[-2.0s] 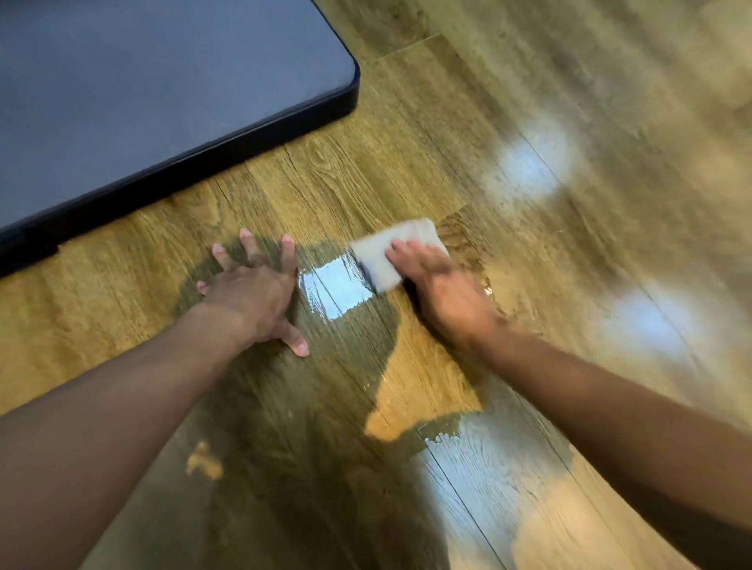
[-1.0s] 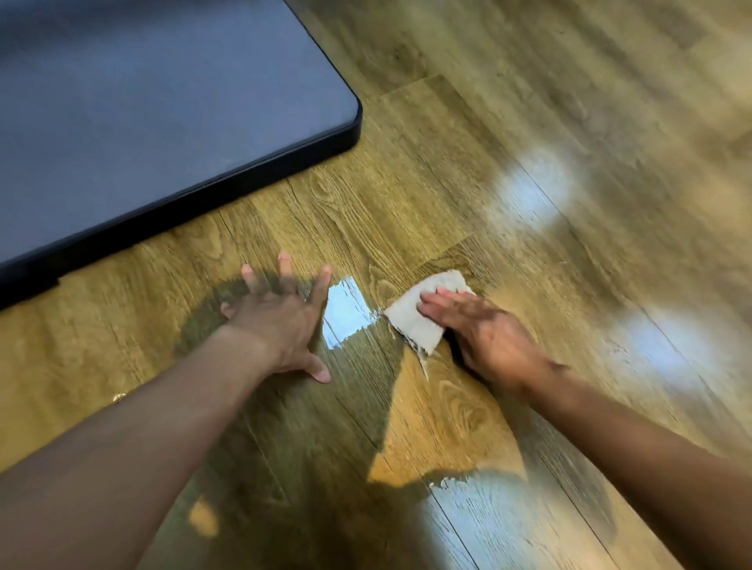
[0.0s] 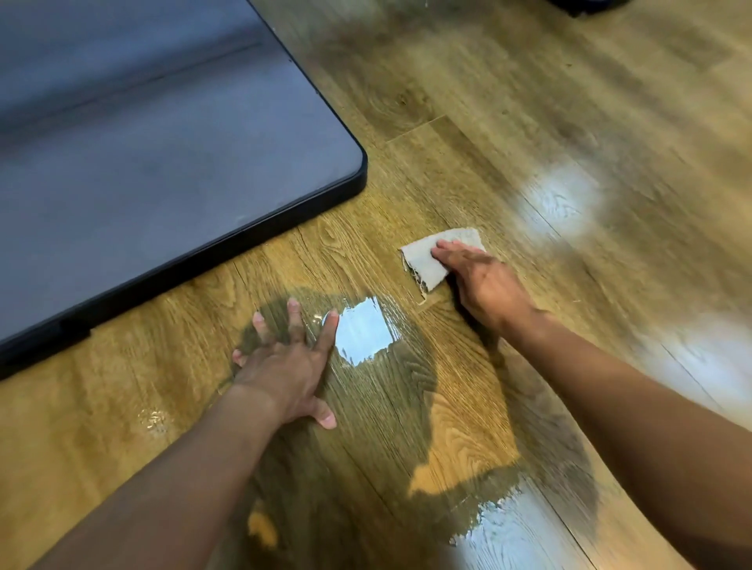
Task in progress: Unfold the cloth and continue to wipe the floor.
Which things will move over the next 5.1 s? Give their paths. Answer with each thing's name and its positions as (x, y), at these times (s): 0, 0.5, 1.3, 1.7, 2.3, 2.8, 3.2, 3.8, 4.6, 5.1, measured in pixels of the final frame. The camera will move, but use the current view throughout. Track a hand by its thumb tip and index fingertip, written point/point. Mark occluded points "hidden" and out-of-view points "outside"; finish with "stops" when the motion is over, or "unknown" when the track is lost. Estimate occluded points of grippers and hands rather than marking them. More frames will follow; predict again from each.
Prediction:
small white cloth: (441, 256) (503, 347) (489, 342) (454, 286) (402, 231) (443, 273) (480, 348) (415, 349) (318, 282) (304, 302)
left hand: (337, 424)/(336, 309) (335, 423)/(337, 309) (335, 422)/(336, 307) (334, 421)/(336, 307) (334, 420)/(335, 306) (336, 419)/(335, 304) (336, 427)/(322, 331) (269, 483)/(275, 360) (261, 470)/(272, 357) (256, 475)/(268, 358)
right hand: (459, 268)/(435, 246) (526, 382)/(505, 341) (490, 356)/(494, 312) (465, 314)/(468, 276) (408, 262)/(418, 227) (442, 296)/(453, 258) (470, 370)/(486, 328) (414, 374)/(424, 330) (333, 308)/(322, 279) (332, 334)/(316, 304)

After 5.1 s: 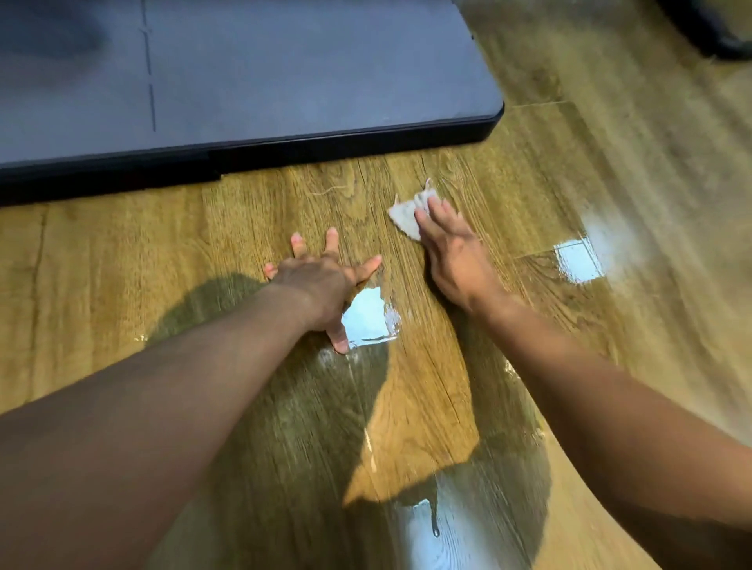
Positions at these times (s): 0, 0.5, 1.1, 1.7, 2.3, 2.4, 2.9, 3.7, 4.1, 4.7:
small white cloth: (418, 214) (439, 280) (435, 251) (382, 167) (350, 283) (363, 352) (362, 347) (319, 183) (293, 193) (272, 298)
left hand: (342, 345)/(378, 249) (340, 357)/(353, 261) (295, 375)/(291, 260) (295, 371)/(284, 257) (293, 376)/(286, 258) (293, 375)/(286, 260) (244, 397)/(225, 274) (243, 391)/(219, 277) (242, 392)/(216, 276) (199, 425)/(199, 302)
right hand: (434, 250)/(426, 220) (455, 309)/(445, 273) (443, 279)/(437, 250) (392, 188)/(384, 175) (372, 306)/(358, 270) (389, 393)/(368, 353) (387, 386)/(367, 340) (330, 203)/(325, 172) (321, 215)/(295, 181) (315, 315)/(271, 279)

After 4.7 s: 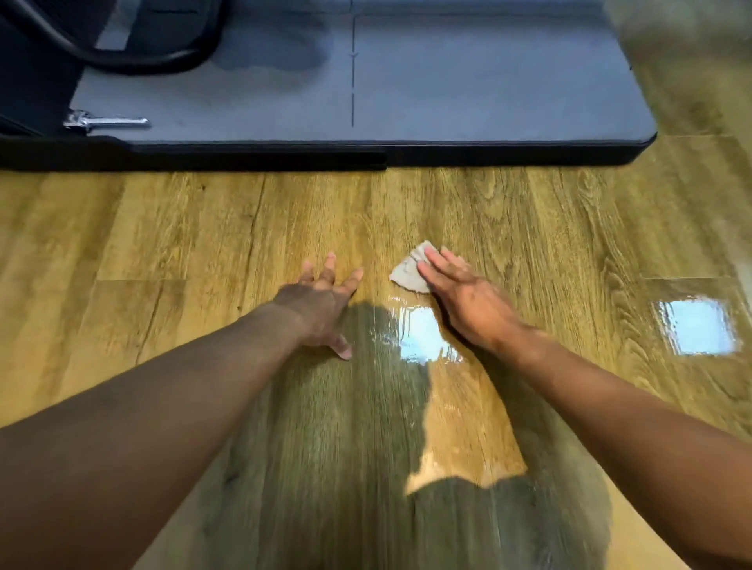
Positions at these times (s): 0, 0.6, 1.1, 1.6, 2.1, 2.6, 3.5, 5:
small white cloth: (417, 269) (402, 315) (374, 284) (350, 243) (349, 321) (357, 415) (322, 258) (298, 437)
left hand: (347, 355)/(361, 262) (301, 383)/(315, 295) (306, 389)/(312, 279) (307, 382)/(299, 273) (306, 382)/(300, 273) (306, 384)/(298, 276) (262, 364)/(257, 263) (260, 361)/(253, 268)
right hand: (448, 291)/(421, 253) (437, 336)/(405, 293) (403, 294)/(376, 263) (389, 264)/(356, 233) (394, 345)/(359, 308) (405, 441)/(362, 403) (342, 260)/(319, 237) (332, 461)/(300, 428)

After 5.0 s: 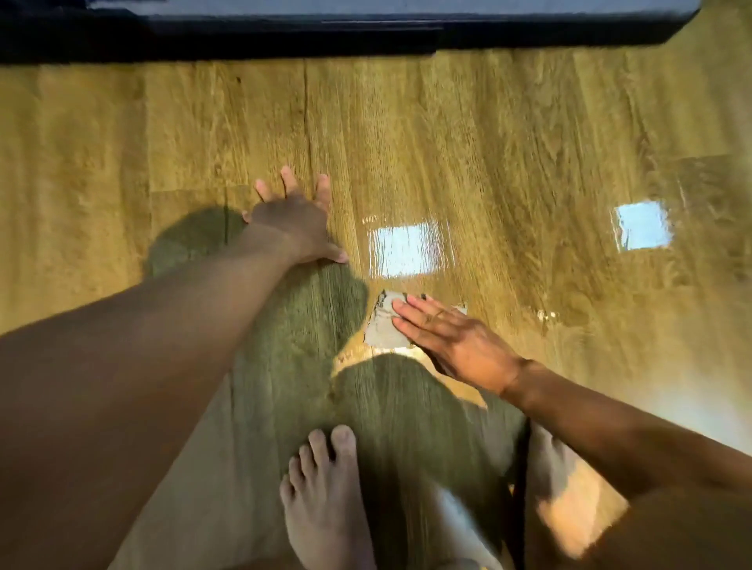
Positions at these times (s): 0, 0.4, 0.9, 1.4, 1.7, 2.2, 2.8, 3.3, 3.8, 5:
small white cloth: (394, 321) (372, 220) (334, 82) (309, 95) (313, 250) (312, 305) (300, 283) (279, 251) (227, 145) (260, 284)
left hand: (348, 259)/(324, 168) (310, 248)/(297, 150) (306, 246)/(283, 146) (304, 245)/(278, 148) (275, 255)/(270, 163) (243, 284)/(220, 188) (244, 282)/(219, 181) (215, 283)/(198, 175) (217, 280)/(195, 176) (202, 287)/(183, 203)
right hand: (426, 336)/(396, 312) (397, 259)/(380, 217) (362, 104)/(341, 80) (346, 118)/(318, 87) (367, 264)/(318, 235) (372, 322)/(314, 301) (344, 280)/(301, 271) (311, 248)/(278, 228) (276, 168)/(233, 136) (312, 294)/(263, 274)

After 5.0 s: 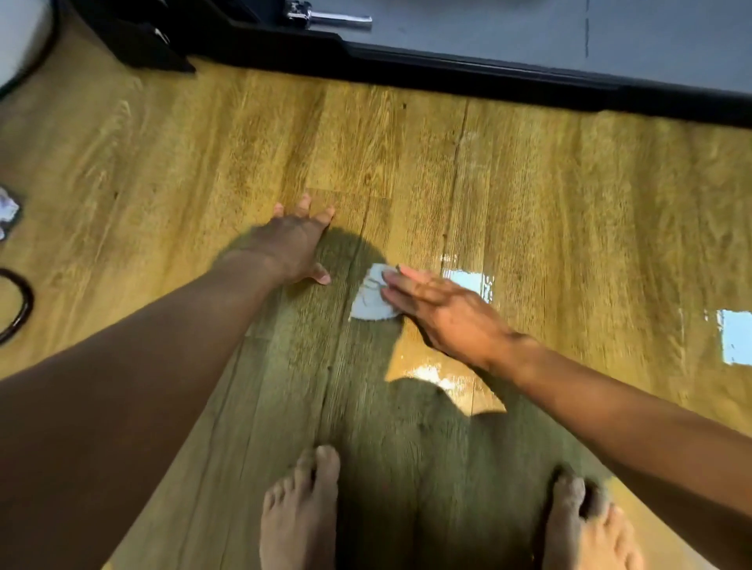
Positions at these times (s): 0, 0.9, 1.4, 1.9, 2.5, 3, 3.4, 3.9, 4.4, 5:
small white cloth: (378, 293) (381, 110) (365, 102) (352, 170) (341, 232) (312, 203) (311, 108) (314, 136) (293, 198) (278, 249)
left hand: (325, 281)/(330, 202) (299, 277)/(304, 178) (297, 276)/(303, 178) (300, 275)/(284, 193) (283, 277)/(286, 195) (256, 268)/(260, 176) (260, 264)/(258, 167) (259, 266)/(256, 170) (227, 272)/(244, 174) (214, 274)/(232, 174)
right hand: (423, 315)/(386, 284) (408, 127)/(387, 106) (394, 122)/(375, 101) (387, 193)/(361, 167) (381, 276)/(352, 237) (355, 215)/(322, 189) (341, 135)/(322, 106) (347, 166)/(323, 133) (341, 219)/(304, 183) (318, 279)/(284, 247)

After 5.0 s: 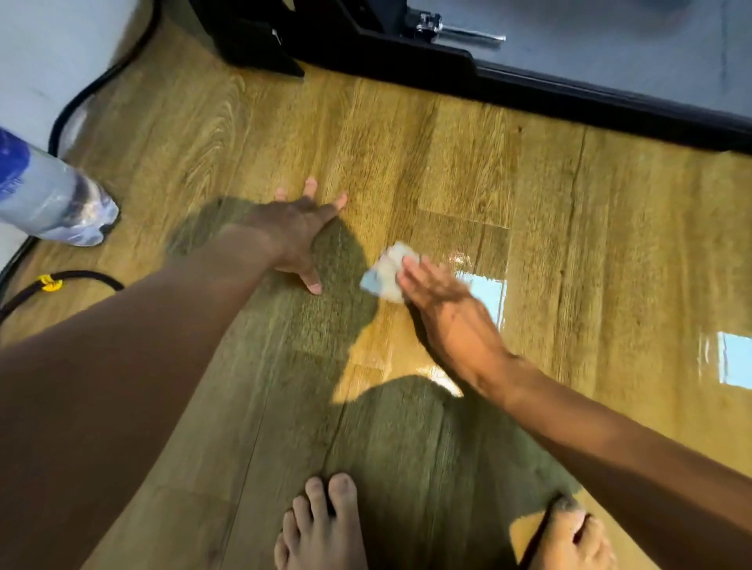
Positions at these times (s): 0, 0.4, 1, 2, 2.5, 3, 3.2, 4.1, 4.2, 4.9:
small white cloth: (391, 273) (364, 225) (350, 148) (319, 284) (297, 338) (296, 288) (308, 157) (249, 148) (253, 104) (187, 257)
left hand: (321, 293)/(344, 189) (317, 292)/(319, 181) (318, 290)/(319, 179) (295, 288)/(275, 193) (246, 301)/(254, 202) (248, 302)/(236, 202) (248, 301)/(237, 202) (250, 297)/(232, 199) (253, 297)/(227, 204) (156, 297)/(161, 242)
right hand: (431, 307)/(398, 271) (412, 231)/(371, 205) (398, 166)/(360, 134) (370, 288)/(329, 280) (336, 331)/(304, 314) (343, 292)/(296, 275) (353, 165)/(313, 140) (305, 149)/(258, 121) (303, 126)/(265, 95) (237, 279)/(197, 258)

